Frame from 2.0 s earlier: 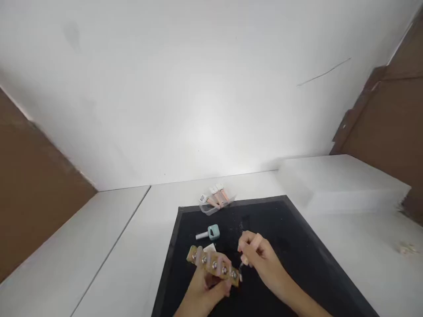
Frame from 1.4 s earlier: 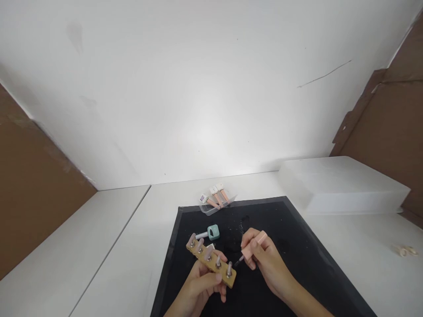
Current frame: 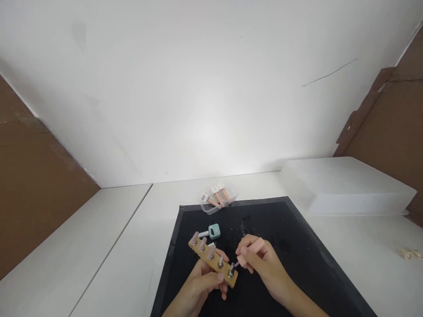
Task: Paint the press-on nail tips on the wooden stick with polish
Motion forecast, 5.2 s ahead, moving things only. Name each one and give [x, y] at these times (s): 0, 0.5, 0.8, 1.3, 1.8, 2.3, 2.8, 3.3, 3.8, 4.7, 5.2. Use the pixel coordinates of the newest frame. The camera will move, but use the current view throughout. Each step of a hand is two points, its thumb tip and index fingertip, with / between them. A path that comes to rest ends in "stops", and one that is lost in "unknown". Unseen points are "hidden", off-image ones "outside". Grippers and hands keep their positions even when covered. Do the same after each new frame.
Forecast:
wooden stick with mauve nail tips: [213, 262] [213, 262] [214, 262] [209, 262] [206, 261] [206, 256] [208, 263] [216, 269] [220, 276] [223, 282] [220, 287]
pink-handled nail polish brush: [249, 252] [253, 246] [249, 252] [248, 245] [247, 244] [248, 243] [251, 243] [252, 241] [254, 240] [251, 246] [244, 250]
left hand: [225, 274]/[226, 260] [226, 275]/[226, 261] [227, 275]/[227, 262] [222, 277]/[222, 262] [218, 271]/[221, 260] [211, 259]/[220, 249] [214, 262]/[222, 259] [219, 265]/[217, 250] [208, 251]/[225, 268] [223, 259]/[232, 270] [222, 253]/[232, 274]
right hand: [238, 245]/[242, 268] [245, 234]/[243, 250] [239, 240]/[240, 256] [239, 233]/[239, 247] [238, 232]/[239, 246] [239, 232]/[240, 246] [242, 231]/[243, 246] [243, 229]/[244, 246] [245, 228]/[247, 244] [243, 246]/[241, 259] [233, 251]/[231, 266]

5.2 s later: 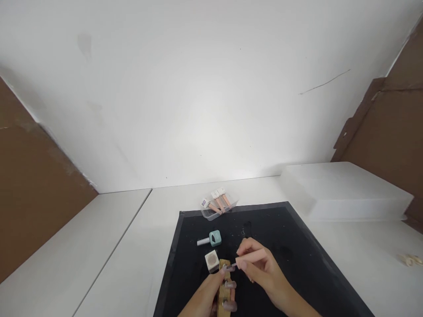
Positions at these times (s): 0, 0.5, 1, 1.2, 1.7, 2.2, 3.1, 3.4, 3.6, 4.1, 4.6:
left hand: [226, 261]/[236, 283] [226, 258]/[232, 295] [223, 257]/[228, 297] [224, 259]/[228, 299] [228, 260]/[233, 299] [225, 259]/[230, 299] [223, 258]/[231, 301] [224, 257]/[229, 298] [226, 259]/[230, 300] [234, 266]/[237, 305] [236, 274]/[240, 288]
right hand: [238, 260]/[236, 275] [235, 262]/[235, 272] [237, 256]/[244, 280] [239, 256]/[245, 275] [234, 259]/[240, 281] [240, 257]/[252, 281] [236, 259]/[244, 283] [239, 258]/[251, 283] [239, 254]/[245, 279] [237, 260]/[248, 279] [247, 262]/[250, 266]

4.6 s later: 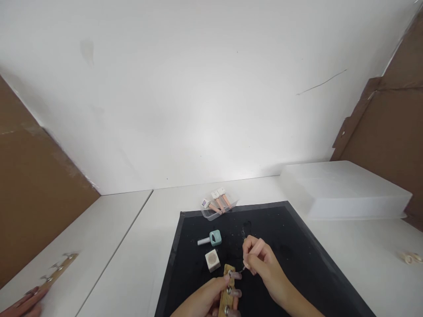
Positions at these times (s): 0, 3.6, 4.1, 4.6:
wooden stick with clear nail tips: [53, 278] outside outside outside
pink-handled nail polish brush: [253, 253] hidden [274, 260] [268, 245]
left hand: [235, 271]/[240, 285] outside outside/[185, 315] outside/[220, 316]

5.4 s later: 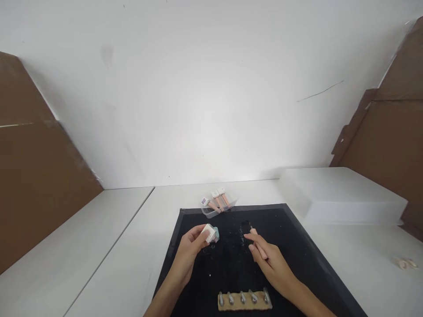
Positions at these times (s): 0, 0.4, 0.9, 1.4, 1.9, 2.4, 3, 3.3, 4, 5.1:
pink-handled nail polish brush: [258, 243] [258, 254] [251, 267] [248, 267] [246, 265] [250, 262] [252, 256] [252, 254] [265, 240] [272, 236]
white square nail polish bottle: [210, 234] [215, 240] [218, 244] [220, 248] [220, 249] [219, 247] [219, 261] [219, 261] [218, 257] [218, 257]
left hand: [210, 229]/[213, 229] [209, 232]/[216, 235] [213, 237]/[219, 236] [216, 241]/[223, 237] [217, 242]/[224, 236] [214, 238]/[223, 238] [220, 251]/[218, 250] [220, 251]/[220, 253] [212, 294]/[220, 274] [232, 280]/[234, 274]
right hand: [251, 246]/[242, 237] [254, 254]/[242, 245] [249, 270]/[238, 259] [247, 271]/[233, 256] [244, 265]/[233, 259] [246, 260]/[237, 259] [249, 252]/[240, 252] [249, 250]/[240, 251] [262, 235]/[254, 234] [275, 233]/[259, 227]

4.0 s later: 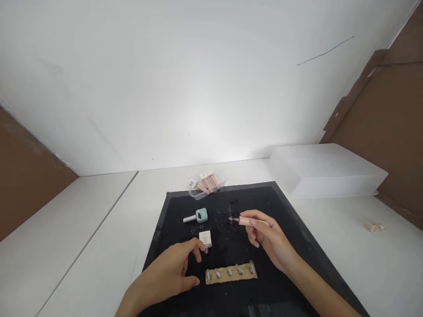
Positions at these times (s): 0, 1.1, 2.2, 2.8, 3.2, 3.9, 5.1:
wooden stick with clear nail tips: [231, 274] [226, 281] [229, 224] [240, 266] [240, 283] [239, 284] [235, 291]
pink-handled nail polish brush: [252, 223] [260, 219] [268, 212] [257, 211] [248, 231] [250, 233] [248, 240]
left hand: [193, 282]/[204, 258] [213, 271]/[217, 262] [201, 222]/[213, 223] [215, 234]/[218, 245] [225, 247]/[227, 259] [226, 248]/[227, 261] [232, 261]/[227, 270]
right hand: [250, 218]/[241, 217] [264, 216]/[246, 209] [255, 224]/[259, 209] [262, 207]/[251, 202] [251, 227]/[246, 232] [251, 230]/[245, 232] [248, 234]/[242, 241]

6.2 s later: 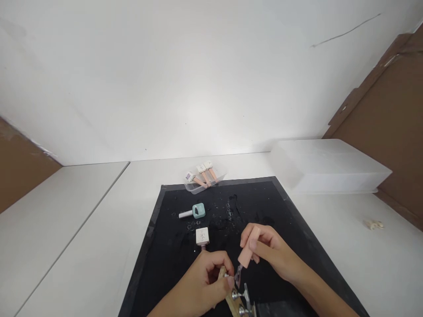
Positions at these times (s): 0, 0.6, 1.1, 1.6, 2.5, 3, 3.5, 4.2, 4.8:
wooden stick with clear nail tips: [233, 301] [234, 300] [236, 298] [236, 294] stops
pink-handled nail polish brush: [249, 248] [252, 236] [254, 239] [257, 235] [254, 240] [253, 243] [253, 236] [255, 238] [254, 244]
left hand: [238, 277]/[229, 283] [237, 278]/[229, 283] [235, 268]/[229, 277] [229, 253]/[228, 268] [226, 251]/[229, 265] [226, 252]/[230, 265] [224, 253]/[227, 267] [224, 253]/[227, 267] [231, 259]/[230, 272]
right hand: [248, 239]/[244, 248] [249, 227]/[248, 239] [254, 229]/[248, 238] [260, 233]/[250, 234] [257, 241]/[247, 239] [255, 245]/[246, 241] [255, 234]/[247, 236] [257, 236]/[248, 236] [256, 242]/[248, 243]

